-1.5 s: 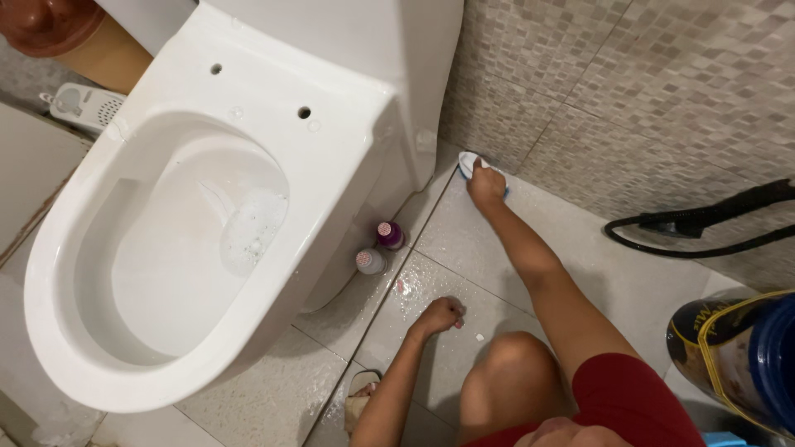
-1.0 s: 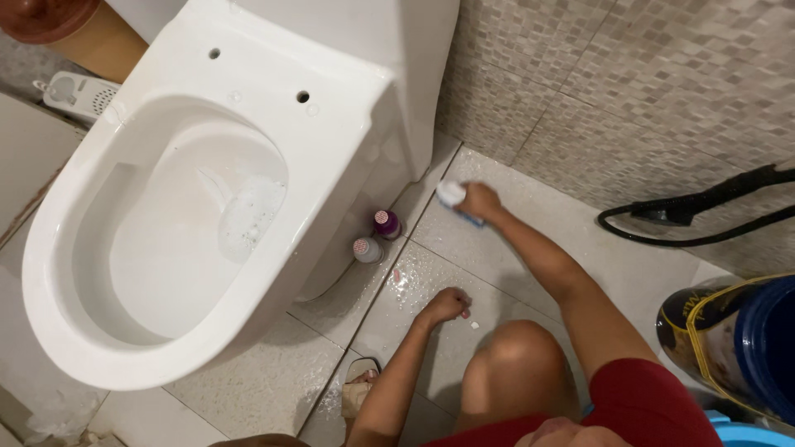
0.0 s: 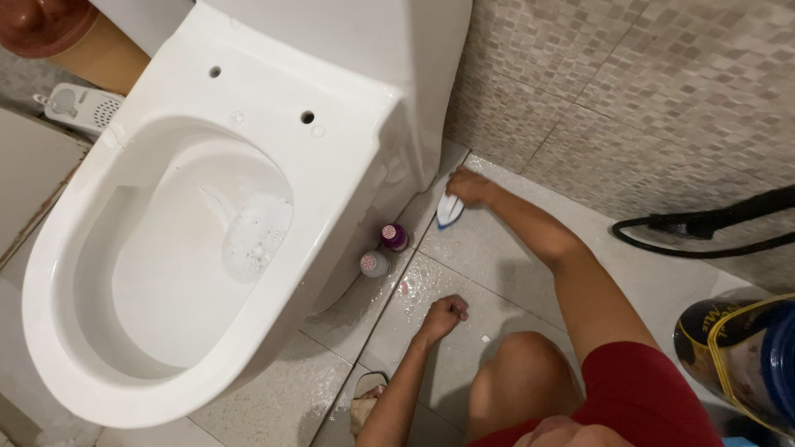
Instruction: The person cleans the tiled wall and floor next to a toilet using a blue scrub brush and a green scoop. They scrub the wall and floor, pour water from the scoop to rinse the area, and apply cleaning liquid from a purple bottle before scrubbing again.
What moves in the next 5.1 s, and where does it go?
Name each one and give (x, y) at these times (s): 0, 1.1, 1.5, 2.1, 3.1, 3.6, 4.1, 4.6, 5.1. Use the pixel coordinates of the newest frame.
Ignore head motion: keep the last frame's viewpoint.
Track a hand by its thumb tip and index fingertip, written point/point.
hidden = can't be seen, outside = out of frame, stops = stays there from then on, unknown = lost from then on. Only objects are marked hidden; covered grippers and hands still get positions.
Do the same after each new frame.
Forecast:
blue and white scrub brush: (451, 206) (503, 169) (442, 263) hidden (650, 265) (557, 231) (541, 177) (652, 229) (505, 211)
left hand: (454, 310)/(463, 311) (463, 314)/(472, 317) (472, 296)/(479, 296) (417, 288)/(419, 282) (468, 287)/(470, 279) (486, 290)/(489, 281) (480, 286)/(484, 277) (488, 280)/(492, 274) (494, 286)/(493, 270)
right hand: (460, 197)/(450, 198) (495, 170)/(499, 152) (456, 275)/(448, 246) (425, 317)/(426, 308) (630, 263)/(648, 263) (550, 242)/(573, 228) (539, 184)/(540, 167) (650, 238)/(665, 213) (511, 229)/(518, 212)

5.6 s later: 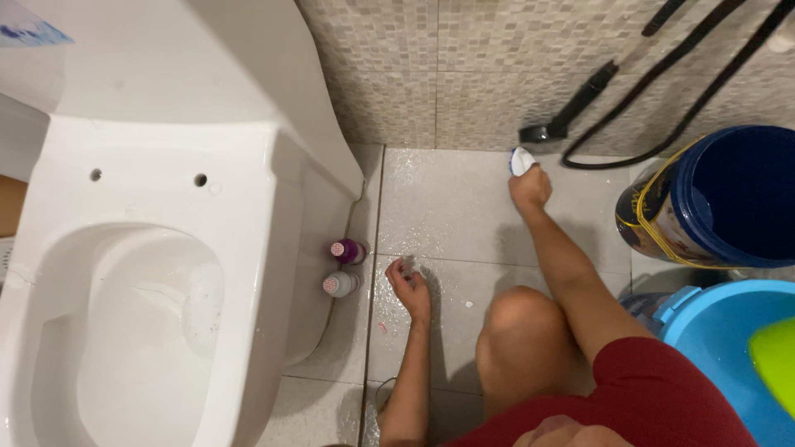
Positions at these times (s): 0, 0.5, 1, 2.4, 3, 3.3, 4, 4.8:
blue and white scrub brush: (523, 165) (411, 193) (523, 208) (521, 153) (589, 166) (462, 215) (579, 181) (577, 193)
left hand: (413, 273)/(402, 257) (407, 280)/(397, 265) (436, 274)/(428, 256) (446, 264)/(441, 250) (450, 266)/(447, 249) (457, 260)/(451, 244) (451, 268)/(444, 247) (447, 272)/(441, 252)
right hand: (512, 175)/(525, 168) (416, 206)/(423, 185) (512, 217)/(542, 199) (520, 158)/(515, 138) (585, 173)/(596, 158) (469, 229)/(476, 202) (569, 183)/(582, 178) (566, 194)/(586, 190)

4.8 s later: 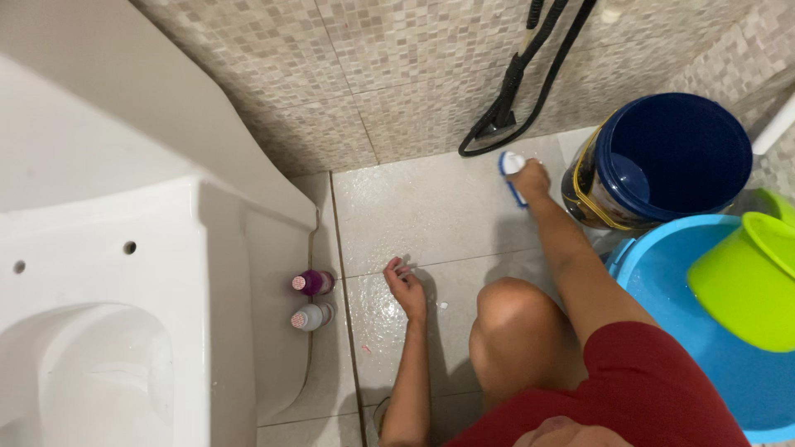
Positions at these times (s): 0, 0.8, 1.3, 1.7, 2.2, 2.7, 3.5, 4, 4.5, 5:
blue and white scrub brush: (513, 174) (512, 169) (472, 166) (458, 169) (451, 170) (405, 256) (395, 273) (409, 214) (452, 176) (326, 191)
left hand: (407, 276)/(397, 258) (410, 275)/(400, 258) (406, 267)/(396, 249) (399, 284)/(388, 267) (397, 278)/(384, 260) (397, 273)/(385, 258) (374, 282)/(358, 268) (356, 287)/(341, 276) (349, 298)/(332, 283) (348, 311)/(340, 295)
right hand: (503, 176)/(520, 168) (499, 167)/(519, 164) (473, 182)/(481, 154) (462, 183)/(454, 154) (456, 186)/(457, 156) (419, 268)/(415, 241) (412, 290)/(405, 260) (415, 230)/(419, 202) (453, 185)/(463, 176) (334, 207)/(334, 185)

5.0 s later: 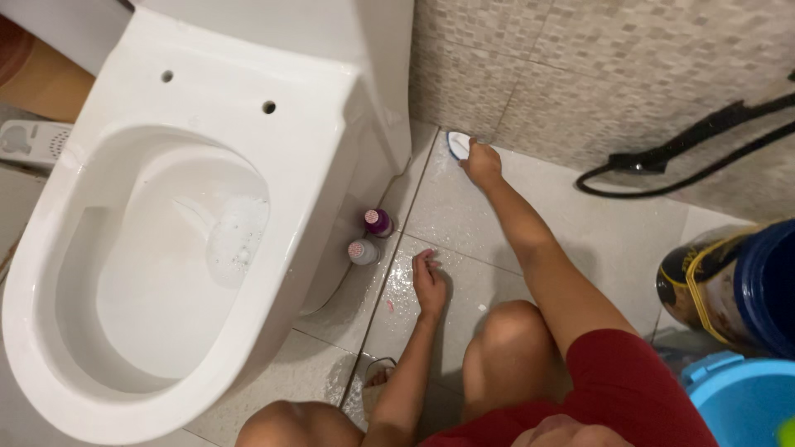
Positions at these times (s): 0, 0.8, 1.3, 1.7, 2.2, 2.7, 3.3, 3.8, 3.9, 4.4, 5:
blue and white scrub brush: (460, 147) (524, 210) (536, 262) (528, 255) (521, 256) (525, 259) (560, 277) (558, 259) (545, 262) (510, 260) (517, 190)
green plastic scoop: outside outside outside outside outside outside outside outside outside (726, 215) (642, 211)
left hand: (431, 269)/(431, 251) (475, 263)/(479, 246) (539, 254)/(551, 237) (559, 270)/(572, 261) (551, 277)/(559, 267) (533, 274)/(544, 260) (565, 272)/(568, 263) (569, 256)/(566, 244) (560, 257)/(557, 246) (526, 254)/(517, 253) (527, 188)/(510, 198)
right hand: (460, 166)/(470, 144) (518, 228)/(539, 202) (787, 264)/(779, 243) outside outside outside outside outside outside (769, 276)/(748, 256) (691, 264)/(672, 242)

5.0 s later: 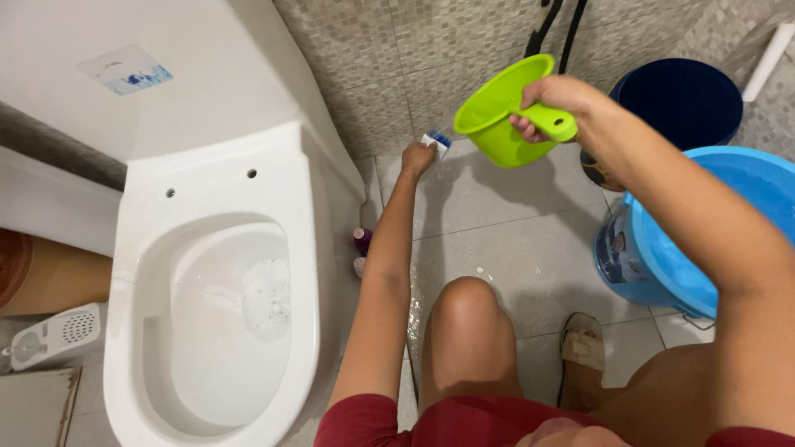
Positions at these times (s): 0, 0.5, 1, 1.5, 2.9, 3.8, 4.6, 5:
blue and white scrub brush: (434, 148) (422, 176) (434, 147) (429, 94) (384, 2) (399, 45) (460, 149) (471, 189)
green plastic scoop: (508, 114) (504, 126) (540, 144) (536, 15) outside (745, 259) outside outside
left hand: (438, 142)/(433, 157) (423, 165)/(421, 181) (437, 141)/(435, 159) (438, 88)/(436, 115) outside/(404, 45) (421, 30)/(412, 96) (478, 149)/(475, 172) (485, 191)/(482, 207)
right hand: (522, 105)/(512, 103) (519, 110)/(515, 113) (578, 129)/(568, 137) outside outside outside (518, 136)/(532, 119) (466, 162)/(453, 149)

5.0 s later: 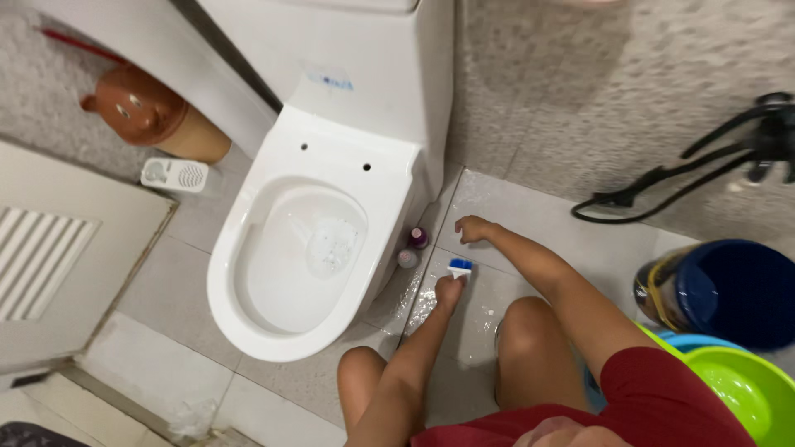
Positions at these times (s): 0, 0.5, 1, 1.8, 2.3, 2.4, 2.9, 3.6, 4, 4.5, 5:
blue and white scrub brush: (458, 269) (461, 263) (456, 262) (417, 265) (415, 273) (415, 272) (416, 281) (418, 295) (409, 310) (413, 292) (415, 265)
purple cleaner bottle: (419, 237) (411, 235) (423, 215) (460, 207) (395, 207) (415, 202) (424, 255) (409, 270) stops
white cleaner bottle: (407, 258) (407, 258) (407, 258) (407, 258) (407, 258) (407, 258) (407, 258) (407, 258) (364, 290) (392, 215) (454, 233)
left hand: (467, 274)/(464, 283) (466, 267)/(465, 273) (460, 269)/(456, 273) (419, 273)/(415, 278) (416, 280)/(411, 285) (416, 280)/(411, 284) (417, 283)/(415, 284) (417, 300)/(413, 299) (409, 313)/(406, 313) (412, 293)/(411, 296) (411, 270)/(408, 267)
right hand: (459, 245)/(453, 231) (412, 247)/(409, 228) (419, 215)/(422, 212) (457, 201)/(463, 196) (389, 197)/(393, 193) (413, 191)/(417, 188) (425, 259)/(424, 243) (387, 278)/(377, 262) (370, 295)/(368, 278) (394, 204)/(396, 204) (451, 232)/(459, 218)

